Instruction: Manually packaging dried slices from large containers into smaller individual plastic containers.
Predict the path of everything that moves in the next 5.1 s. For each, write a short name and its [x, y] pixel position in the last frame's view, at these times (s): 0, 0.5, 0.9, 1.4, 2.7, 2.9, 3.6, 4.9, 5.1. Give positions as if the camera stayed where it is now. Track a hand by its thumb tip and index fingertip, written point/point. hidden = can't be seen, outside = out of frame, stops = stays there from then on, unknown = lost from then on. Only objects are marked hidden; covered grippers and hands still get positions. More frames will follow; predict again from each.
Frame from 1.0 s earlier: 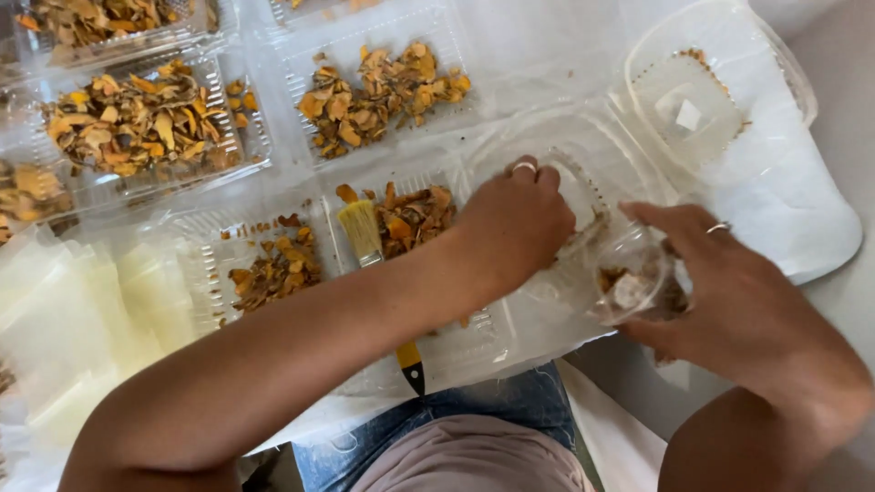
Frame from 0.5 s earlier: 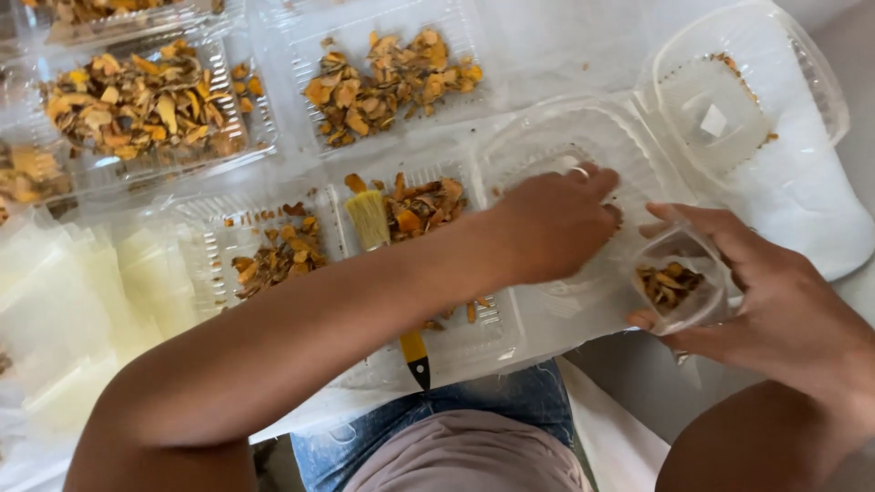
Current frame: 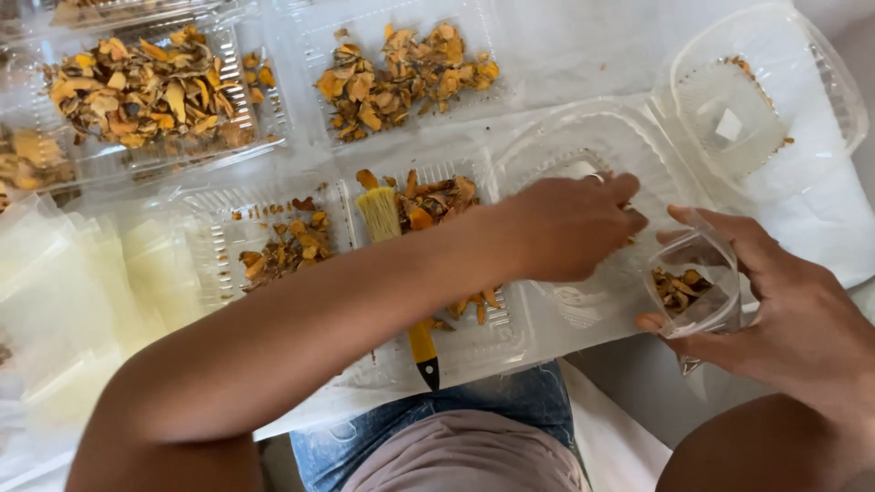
small clear zip bag of dried slices: [693, 290] [690, 293] [682, 295] [677, 300] [670, 308] stops
left hand: [586, 240]/[631, 230] [537, 243]/[550, 253] [552, 260]/[574, 258] [552, 243]/[567, 249] [545, 251]/[557, 241] [531, 228]/[535, 247] [523, 261]/[544, 269] [557, 278]/[581, 276] [553, 265]/[618, 226]
right hand: [657, 336]/[676, 207] [658, 345]/[676, 213] [652, 341]/[673, 215] [656, 341]/[666, 224] [641, 357]/[663, 228] stops

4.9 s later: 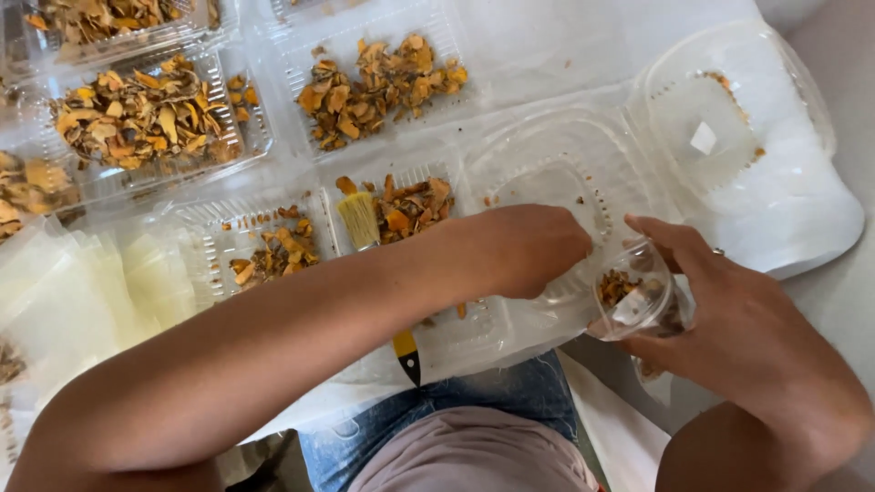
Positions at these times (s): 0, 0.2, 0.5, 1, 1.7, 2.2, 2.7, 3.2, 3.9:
small clear zip bag of dried slices: [638, 295] [637, 293] [638, 296] [633, 300] [633, 301] [695, 302] [705, 316] [670, 330] [627, 349]
left hand: [537, 269]/[562, 267] [528, 255]/[592, 214] [596, 238]/[619, 251] [509, 243]/[530, 239] [545, 240]/[550, 246] [712, 388]/[685, 288] [677, 398]/[692, 317] [605, 397]/[639, 310] [615, 329]/[598, 331]
right hand: [610, 337]/[629, 218] [611, 338]/[630, 214] [608, 339]/[632, 250] [605, 342]/[623, 227] [595, 344]/[625, 227] [634, 346]/[732, 206] [819, 302]/[760, 243] [799, 283]/[756, 260] [724, 316]/[717, 290]

